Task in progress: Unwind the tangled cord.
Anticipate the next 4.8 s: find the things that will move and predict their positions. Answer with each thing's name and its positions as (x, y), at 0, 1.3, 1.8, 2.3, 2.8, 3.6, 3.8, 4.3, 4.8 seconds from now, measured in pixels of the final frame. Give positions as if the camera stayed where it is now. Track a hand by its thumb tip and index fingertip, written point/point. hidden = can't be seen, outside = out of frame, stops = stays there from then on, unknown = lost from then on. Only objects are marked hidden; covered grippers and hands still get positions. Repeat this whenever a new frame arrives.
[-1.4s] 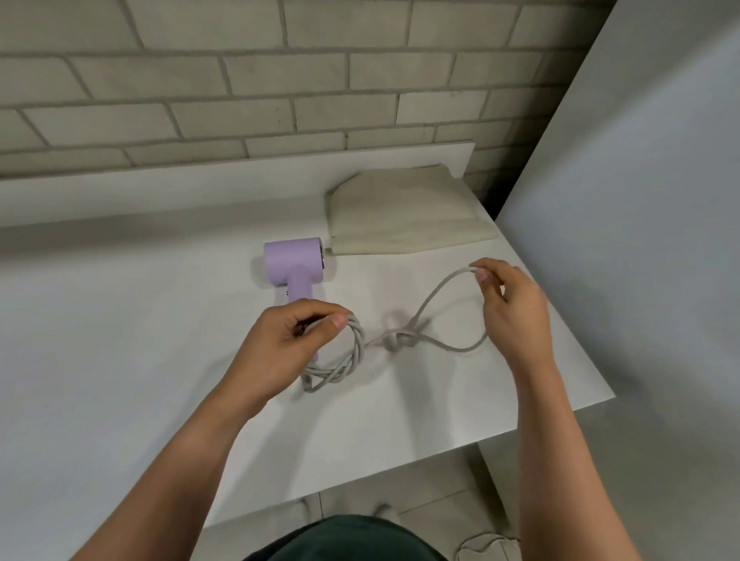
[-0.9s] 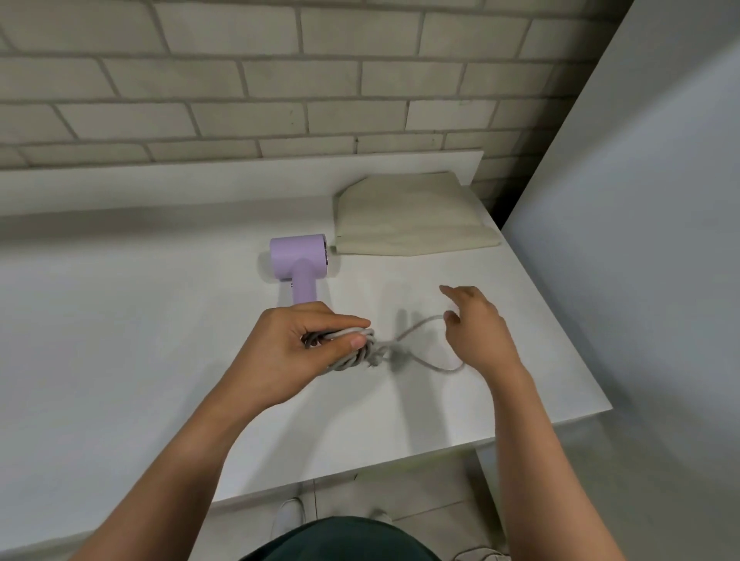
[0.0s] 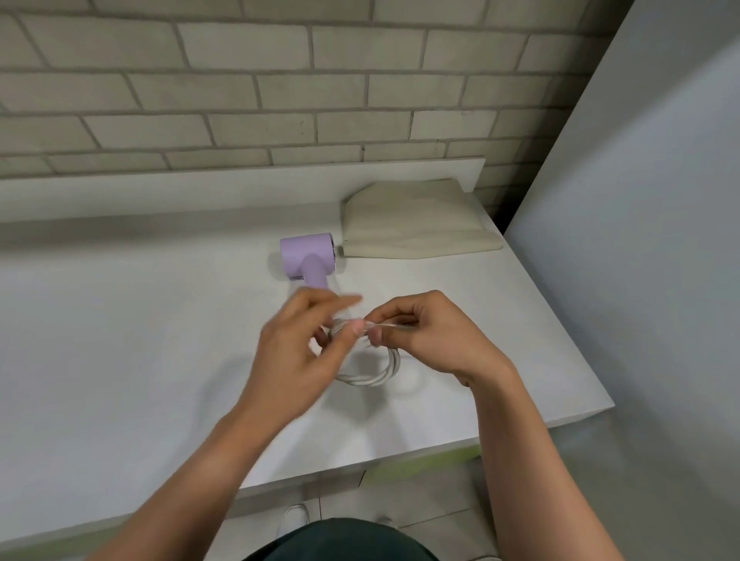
grey power cord: (368, 353) (360, 299) (360, 295) (362, 289) (361, 301) (373, 310) (371, 316) (369, 309) (365, 309)
purple hair dryer: (310, 259) (311, 236) (310, 234) stops
left hand: (362, 323)/(362, 297) (354, 275)/(357, 271) (351, 279)/(355, 260) (374, 285)/(354, 249) (369, 262)/(373, 278) (346, 255)/(353, 272) (350, 283)/(366, 280) (331, 263)/(350, 265) (347, 279)/(363, 285)
right hand: (375, 335)/(368, 329) (393, 286)/(391, 282) (397, 283)/(392, 279) (381, 282)/(393, 258) (368, 288)/(386, 298) (383, 300)/(388, 300) (375, 313)/(383, 313) (383, 299)/(370, 291) (383, 299)/(369, 297)

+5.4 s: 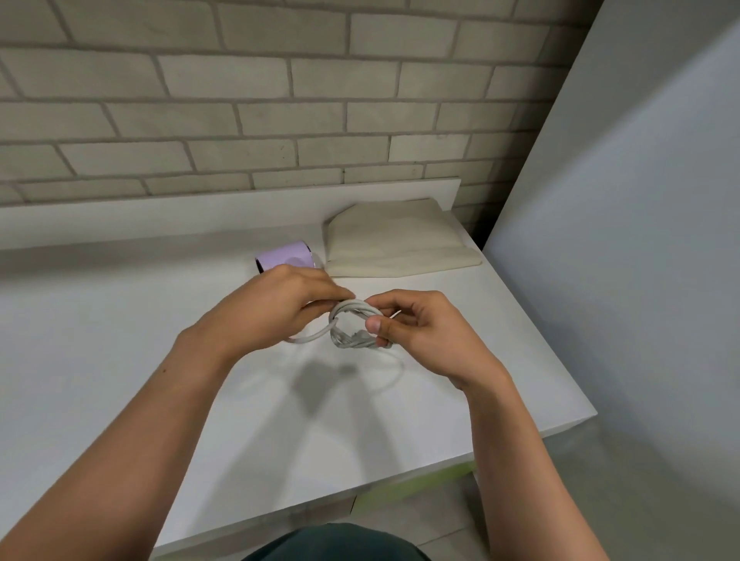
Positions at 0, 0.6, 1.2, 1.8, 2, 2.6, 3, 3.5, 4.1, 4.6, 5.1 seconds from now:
grey power cord: (355, 325) (350, 322) (356, 318) (360, 324) (356, 317) (366, 316) (367, 318) (373, 326) (380, 322) (384, 331) (382, 322)
purple hair dryer: (287, 258) (287, 258) (287, 258) (287, 258) (287, 258) (287, 258) (287, 258) (287, 258) (287, 258) (287, 258) (301, 267)
left hand: (339, 303)/(356, 300) (318, 296)/(336, 270) (276, 273)/(294, 269) (344, 308)/(359, 317) (319, 276)/(336, 287) (355, 284)/(375, 289) (314, 265)/(329, 272) (370, 298)/(386, 296) (361, 294)/(383, 291) (369, 300)/(370, 300) (298, 321)/(303, 336)
right hand: (373, 321)/(363, 314) (367, 315)/(356, 308) (375, 314)/(365, 308) (384, 311)/(374, 303) (385, 313)/(375, 303) (392, 308)/(385, 300) (397, 308)/(388, 301) (399, 313)/(394, 306) (411, 309)/(397, 304) (403, 313)/(402, 303) (417, 283)/(409, 282)

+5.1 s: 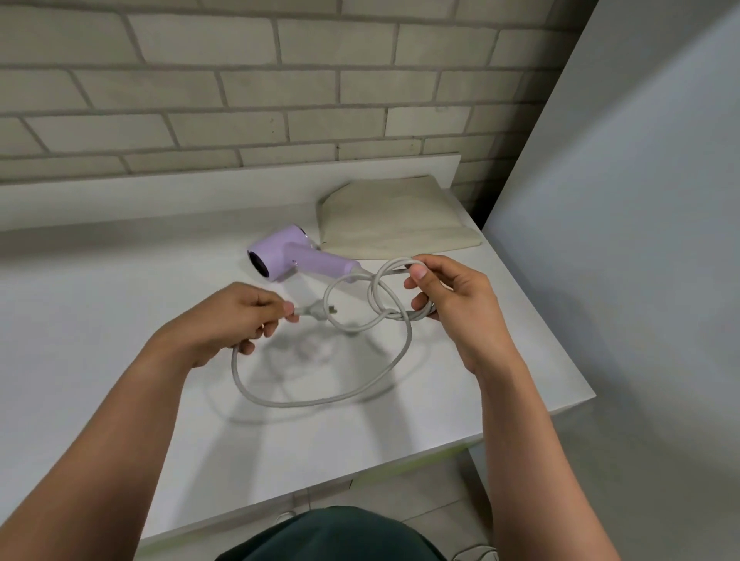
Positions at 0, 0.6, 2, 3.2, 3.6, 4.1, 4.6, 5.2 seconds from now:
grey power cord: (379, 309) (380, 312) (371, 269) (342, 278) (343, 272) (354, 276) (356, 274) (357, 281)
purple hair dryer: (290, 253) (286, 252) (270, 238) (261, 243) (261, 243) (261, 243) (290, 271) (263, 245)
left hand: (291, 308)/(297, 323) (301, 318)/(324, 308) (342, 255)/(359, 252) (340, 248)/(351, 236) (342, 229)/(350, 231) (351, 308)/(349, 285) (284, 233)/(302, 232) (355, 281)/(339, 287)
right hand: (416, 267)/(407, 267) (402, 263)/(389, 260) (451, 227)/(443, 222) (364, 285)/(364, 274) (362, 280)/(363, 273) (371, 270)/(360, 269) (381, 259)/(369, 273) (374, 266)/(360, 269)

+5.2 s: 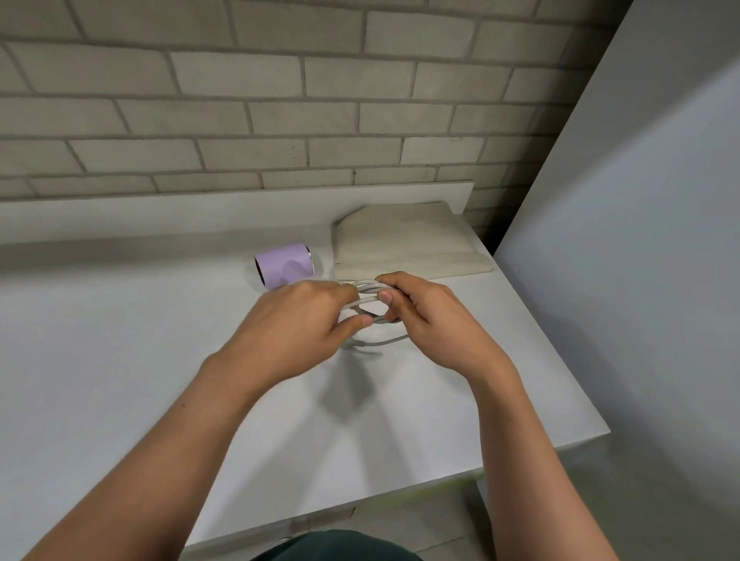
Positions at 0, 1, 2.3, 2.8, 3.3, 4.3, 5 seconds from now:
left hand: (368, 305)/(352, 310) (346, 270)/(354, 289) (275, 403)/(288, 404) (282, 386)/(293, 390) (283, 380)/(290, 366) (359, 299)/(356, 289) (302, 283)/(315, 278)
right hand: (387, 291)/(373, 293) (389, 279)/(370, 280) (398, 271)/(379, 273) (400, 270)/(381, 268) (397, 270)/(377, 266) (397, 280)/(378, 288) (399, 277)/(388, 263)

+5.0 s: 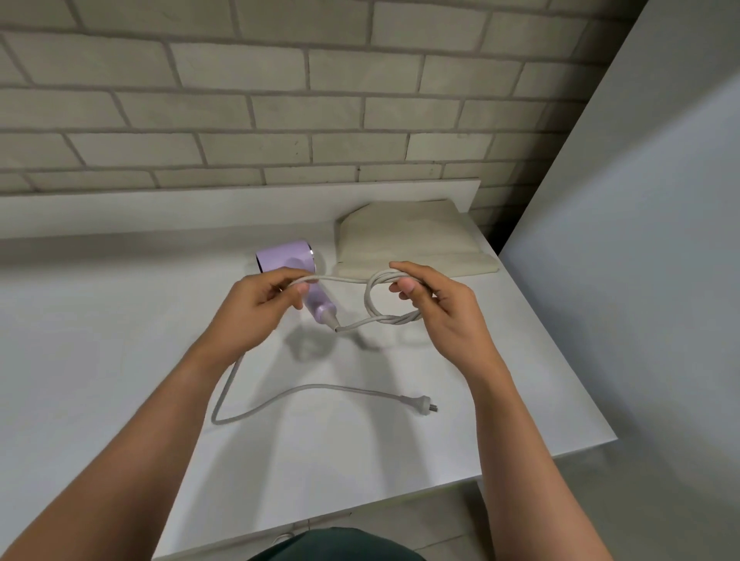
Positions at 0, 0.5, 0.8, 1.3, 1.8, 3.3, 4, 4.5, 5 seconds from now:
left hand: (304, 285)/(318, 279) (330, 313)/(340, 322) (388, 314)/(365, 299) (370, 298)/(368, 295) (372, 296)/(372, 309) (361, 298)/(366, 302) (360, 303)/(365, 308) (362, 305)/(372, 300) (354, 305)/(358, 312)
right hand: (405, 280)/(393, 266) (411, 264)/(406, 273) (420, 255)/(406, 271) (427, 272)/(418, 244) (402, 269)/(402, 268) (412, 287)/(391, 255) (451, 241)/(453, 229) (381, 292)/(379, 279) (450, 247)/(452, 232)

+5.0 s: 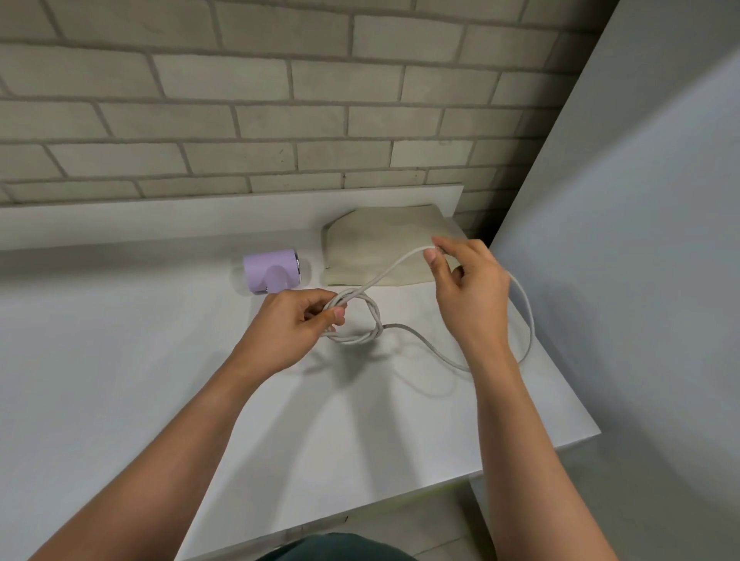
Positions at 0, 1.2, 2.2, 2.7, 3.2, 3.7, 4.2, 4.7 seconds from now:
grey power cord: (365, 317) (359, 321) (340, 328) (333, 323) (338, 333) (348, 338) stops
left hand: (341, 309)/(344, 316) (323, 315)/(324, 302) (301, 291)/(307, 282) (312, 312)/(330, 310) (332, 272)/(344, 310) (318, 302)/(327, 321) (333, 291)/(332, 324) (314, 299)/(331, 323)
right hand: (432, 250)/(434, 235) (441, 247)/(431, 248) (388, 324)/(379, 316) (356, 327)/(350, 297) (361, 321)/(353, 322) (366, 325)/(361, 325) (365, 317)/(354, 317) (356, 321)/(333, 305)

